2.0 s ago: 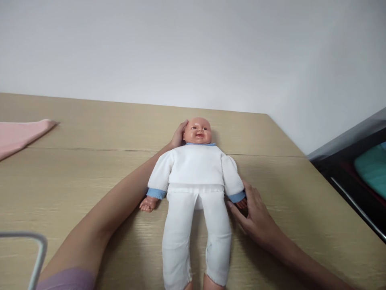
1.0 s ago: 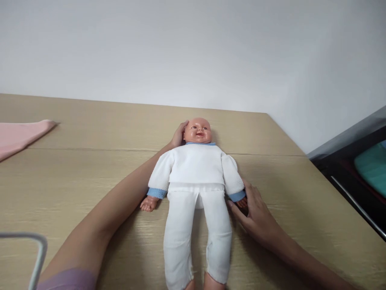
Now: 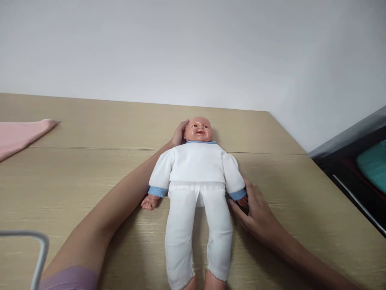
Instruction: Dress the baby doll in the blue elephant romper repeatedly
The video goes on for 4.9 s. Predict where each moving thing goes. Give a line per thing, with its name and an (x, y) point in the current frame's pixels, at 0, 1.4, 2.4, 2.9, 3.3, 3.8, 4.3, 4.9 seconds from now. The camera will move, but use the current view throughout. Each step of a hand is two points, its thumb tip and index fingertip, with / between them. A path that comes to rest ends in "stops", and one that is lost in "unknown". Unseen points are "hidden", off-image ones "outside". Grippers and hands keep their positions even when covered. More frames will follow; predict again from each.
blue elephant romper: hidden hidden hidden outside outside hidden hidden (234, 221)
right hand: (231, 199)/(234, 178) (232, 199)/(236, 176) (294, 252)/(299, 264) outside/(264, 289) outside/(253, 283) unknown

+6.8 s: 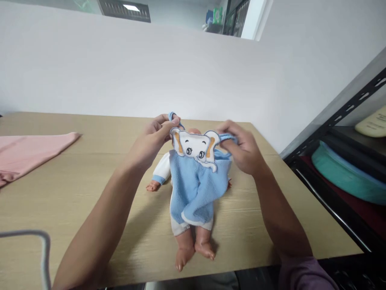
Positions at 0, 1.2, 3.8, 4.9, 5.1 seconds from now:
blue elephant romper: (199, 176) (188, 176) (203, 188) (194, 245) (195, 235)
left hand: (184, 118)/(181, 126) (199, 145)/(196, 146) (197, 204)/(198, 189) (176, 237)/(174, 231) (180, 226)/(178, 222)
right hand: (218, 138)/(218, 142) (208, 181)/(206, 167) unknown

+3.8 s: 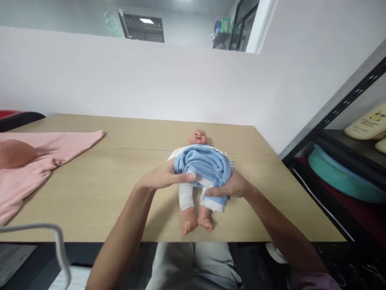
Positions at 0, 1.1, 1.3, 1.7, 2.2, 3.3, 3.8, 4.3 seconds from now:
blue elephant romper: (204, 169) (196, 219) (197, 213) (200, 210) (201, 215) (204, 192) (208, 190) (208, 190)
left hand: (199, 177)/(200, 171) (182, 212)/(181, 210) (186, 205)/(184, 203) (189, 205)/(186, 202) (191, 216)/(188, 204) (185, 168)/(183, 174) (212, 183)/(215, 180) (209, 190)/(215, 187)

